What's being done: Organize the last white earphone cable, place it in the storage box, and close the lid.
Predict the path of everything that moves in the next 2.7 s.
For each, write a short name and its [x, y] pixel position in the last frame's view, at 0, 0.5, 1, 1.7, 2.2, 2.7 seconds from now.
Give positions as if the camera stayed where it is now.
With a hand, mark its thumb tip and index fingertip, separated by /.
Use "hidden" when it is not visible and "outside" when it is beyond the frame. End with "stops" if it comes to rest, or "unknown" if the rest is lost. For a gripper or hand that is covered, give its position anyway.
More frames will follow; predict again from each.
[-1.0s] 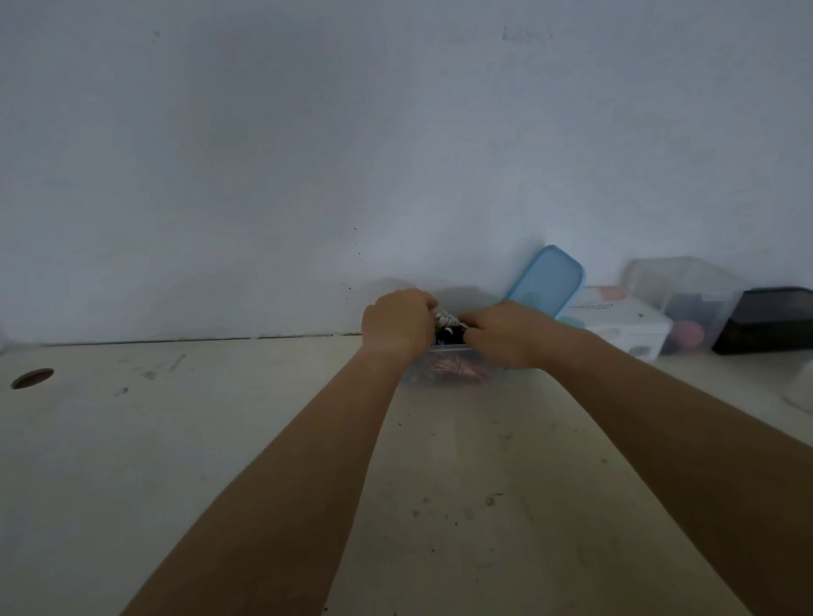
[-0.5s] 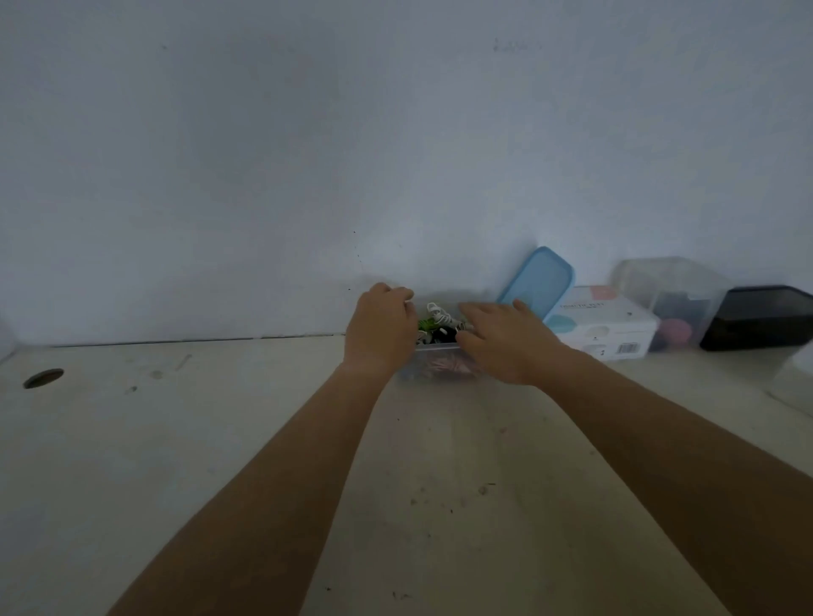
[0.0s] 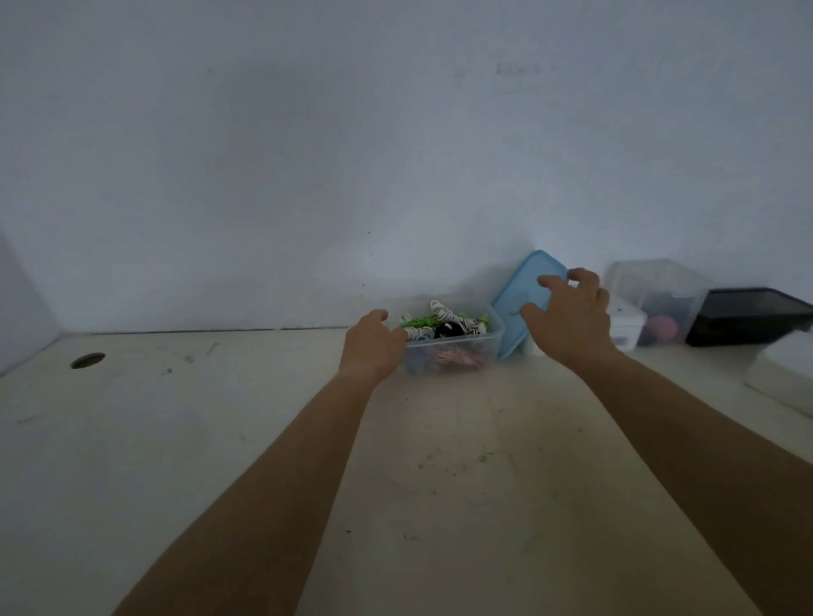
light blue plastic lid: [525, 297] [503, 287] [437, 321] [428, 360] [448, 350] [464, 309]
clear plastic storage box: [448, 348] [448, 348] [448, 348] [448, 348] [450, 382] [470, 343]
left hand: [403, 327]/[383, 310] [402, 330]/[384, 311] [399, 338]/[382, 319] [388, 363]/[383, 336] [427, 355]/[405, 353] [451, 316]/[429, 324]
right hand: [528, 305]/[542, 278] [515, 294]/[522, 295] [455, 343]/[456, 326] [464, 365]/[452, 344] [476, 364]/[484, 360] [492, 330]/[492, 327]

